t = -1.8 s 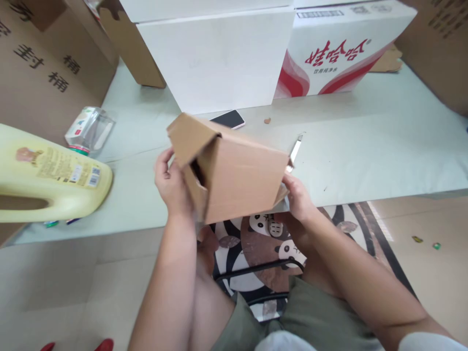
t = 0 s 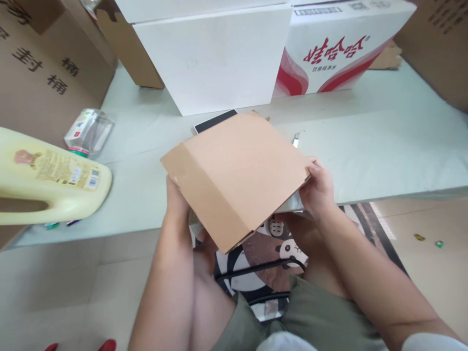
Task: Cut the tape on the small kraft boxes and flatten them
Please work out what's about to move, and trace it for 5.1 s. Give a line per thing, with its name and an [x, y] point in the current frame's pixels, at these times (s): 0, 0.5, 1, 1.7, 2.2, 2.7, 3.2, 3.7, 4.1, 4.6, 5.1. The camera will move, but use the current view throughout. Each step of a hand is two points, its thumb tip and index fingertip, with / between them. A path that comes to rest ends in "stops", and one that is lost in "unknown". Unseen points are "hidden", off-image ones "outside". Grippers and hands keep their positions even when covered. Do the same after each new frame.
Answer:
small kraft box: [235, 177] [227, 168] [220, 159] [248, 150] outside [399, 73] stops
small kraft box: [130, 47] [130, 47] [130, 47] [130, 47] [130, 47] [130, 47] [130, 47] [130, 47] [162, 96] [215, 178] [241, 159]
left hand: [197, 168]/[190, 172] [182, 159]/[184, 160] [157, 159]/[165, 146] [160, 163]/[173, 163] [169, 159]/[180, 163] [161, 156]/[173, 162] [85, 182]/[107, 186] [120, 180]/[142, 182] [142, 165]/[162, 169] [98, 175]/[108, 162] [170, 166]/[182, 150]
right hand: [307, 162]/[306, 168] [300, 161]/[303, 165] [296, 163]/[289, 158] [312, 166]/[304, 175] outside unknown

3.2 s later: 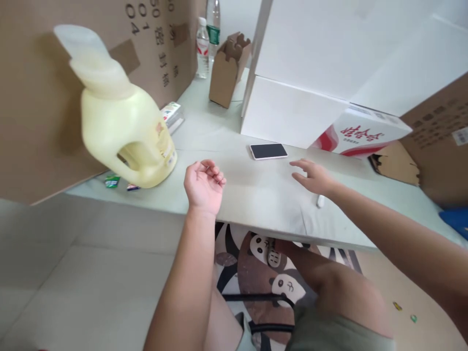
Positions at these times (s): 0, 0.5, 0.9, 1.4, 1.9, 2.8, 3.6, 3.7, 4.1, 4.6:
small kraft box: [228, 71] [228, 71] [244, 113] [273, 187] [301, 180] [308, 187] [305, 194] [306, 194] [289, 179] [299, 162]
left hand: [200, 157]/[210, 165] [218, 164]/[227, 171] [230, 159]/[238, 167] [208, 155]/[207, 148] [278, 168]/[273, 160] [301, 167]/[281, 169] [294, 170]/[291, 165] [293, 170]/[292, 166] [268, 159]/[268, 158] [281, 163]/[281, 168]
right hand: [292, 174]/[288, 166] [221, 104]/[220, 100] unknown

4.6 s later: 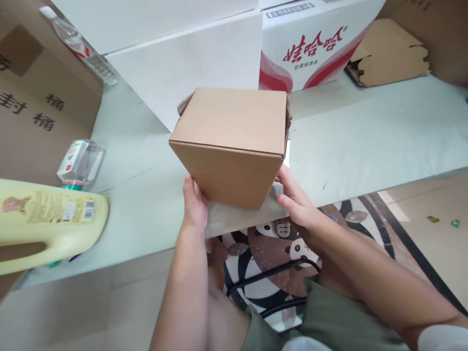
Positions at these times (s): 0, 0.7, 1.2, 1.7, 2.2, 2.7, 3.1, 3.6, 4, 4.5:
small kraft box: [233, 144] [250, 159] [252, 160] [252, 171] [238, 185] [237, 186] [235, 186] [234, 187] [238, 187] [241, 185]
white utility knife: [287, 156] [287, 156] [287, 156] [287, 156] [287, 156] [287, 156] [287, 156] [280, 165] [304, 156] [283, 208]
left hand: [188, 170]/[211, 164] [216, 172]/[228, 174] [225, 172]/[219, 168] unknown
right hand: [277, 198]/[267, 160] [290, 205]/[276, 170] [293, 198]/[277, 170] [295, 198]/[278, 179] [271, 226]/[254, 202] [282, 218]/[255, 202] [287, 183]/[270, 175] [278, 179]/[279, 178] [301, 182]/[303, 172] [280, 217]/[266, 194]

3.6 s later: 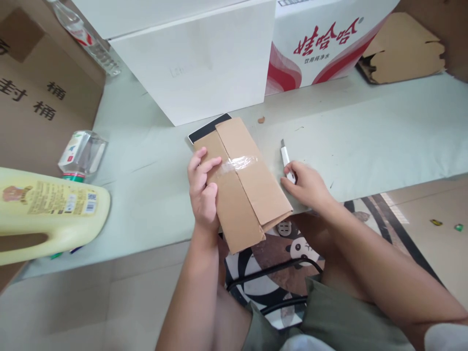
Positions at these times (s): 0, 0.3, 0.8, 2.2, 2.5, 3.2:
small kraft box: [241, 182] [245, 182] [248, 181] [252, 181] [253, 181] [235, 161]
white utility knife: [287, 162] [317, 151] [300, 203] [319, 212] [336, 164] [282, 145]
left hand: [212, 180]/[222, 163] [217, 183]/[225, 162] [228, 183]/[234, 161] [231, 183]/[236, 162] [224, 186]/[229, 163] [191, 169]/[203, 163]
right hand: [284, 177]/[284, 175] [313, 178]/[315, 168] [297, 213]/[279, 189] [315, 206]/[298, 204] [318, 179]/[324, 153] [291, 170]/[282, 167]

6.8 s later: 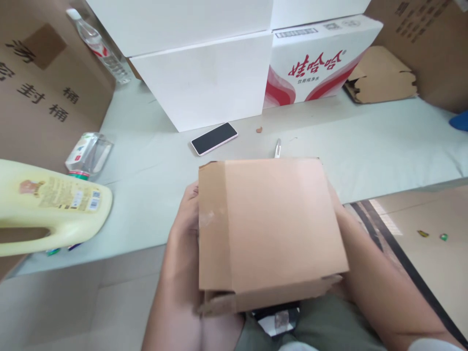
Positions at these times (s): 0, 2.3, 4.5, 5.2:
small kraft box: [269, 232] [382, 74] stops
small kraft box: hidden [70, 108] [235, 188] [264, 186]
left hand: [224, 191]/[212, 195] [178, 173]/[188, 182] [176, 159]/[179, 176] [206, 164]/[212, 160]

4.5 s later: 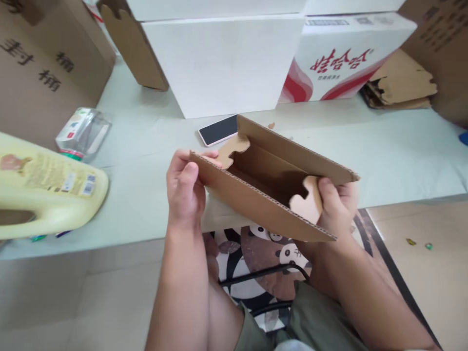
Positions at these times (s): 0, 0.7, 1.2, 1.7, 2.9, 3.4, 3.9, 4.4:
small kraft box: [271, 183] [302, 184] [285, 188] [283, 186] [283, 141] [291, 147] [301, 163] [297, 172]
left hand: [192, 145]/[193, 164] [223, 154]/[229, 150] [229, 162]/[233, 153] [219, 160]/[226, 153] [215, 154]/[229, 158] [239, 168]/[241, 170] [258, 177]/[260, 182] [244, 175]/[255, 157]

